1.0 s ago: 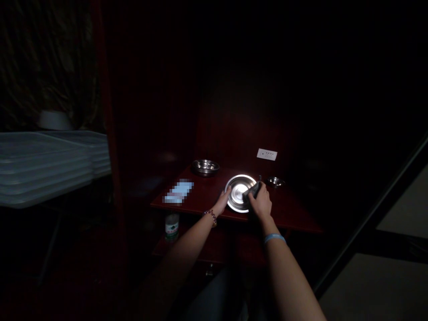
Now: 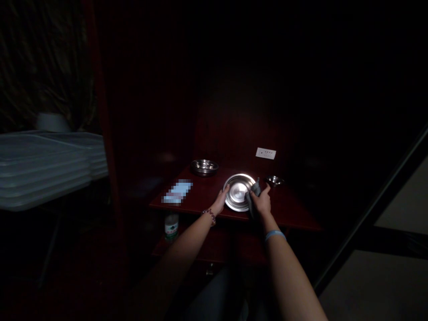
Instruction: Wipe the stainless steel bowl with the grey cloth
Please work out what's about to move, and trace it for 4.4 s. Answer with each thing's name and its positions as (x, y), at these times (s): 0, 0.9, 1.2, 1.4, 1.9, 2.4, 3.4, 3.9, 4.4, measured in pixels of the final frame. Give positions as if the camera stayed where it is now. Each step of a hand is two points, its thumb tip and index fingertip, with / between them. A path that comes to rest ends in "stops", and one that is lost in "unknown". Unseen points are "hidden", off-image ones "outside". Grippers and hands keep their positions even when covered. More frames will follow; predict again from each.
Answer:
grey cloth: (253, 195) (248, 197) (249, 194) (251, 193) (250, 191) (249, 191) (250, 185) (251, 188) (252, 191)
right hand: (253, 192)/(265, 186) (250, 190)/(255, 191) (250, 195)/(255, 189) (252, 193)/(257, 189) (254, 195)/(257, 184) (253, 198)/(257, 183) (250, 193)/(255, 182) unknown

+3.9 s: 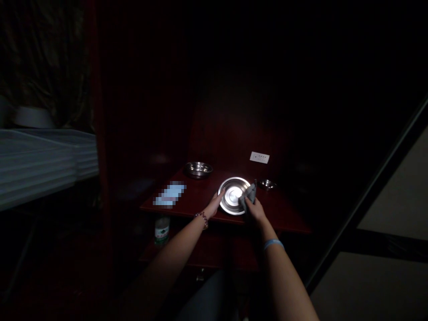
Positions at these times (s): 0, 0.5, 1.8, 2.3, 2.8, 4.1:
left hand: (226, 189)/(228, 187) (225, 190)/(224, 186) (231, 193)/(226, 185) (234, 202)/(234, 196) (231, 203)/(234, 197) (227, 190)/(227, 190)

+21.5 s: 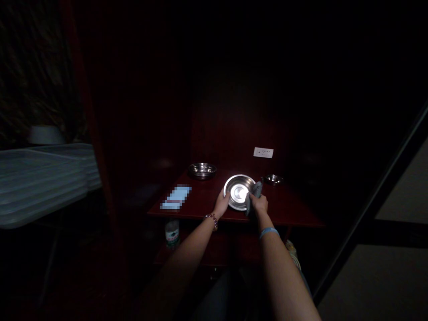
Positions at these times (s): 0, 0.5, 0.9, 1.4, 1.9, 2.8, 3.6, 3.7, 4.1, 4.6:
grey cloth: (254, 193) (255, 192) (253, 191) (259, 195) (257, 191) (250, 185) (242, 181) (244, 181) (237, 183) (231, 185)
left hand: (230, 191)/(231, 186) (229, 191)/(231, 186) (228, 190)/(226, 184) (243, 210)/(245, 201) (241, 201)/(243, 199) (230, 187)/(236, 192) (232, 189)/(236, 191) (232, 189)/(235, 193) (227, 189)/(228, 189) (225, 190)/(225, 189)
right hand: (250, 194)/(253, 196) (252, 191)/(256, 195) (253, 191)/(256, 196) (260, 191)/(261, 199) (261, 185)/(258, 192) (254, 183)/(261, 180) (243, 187)/(246, 174) (241, 187)/(245, 174) (231, 194)/(229, 180) (226, 192)/(223, 183)

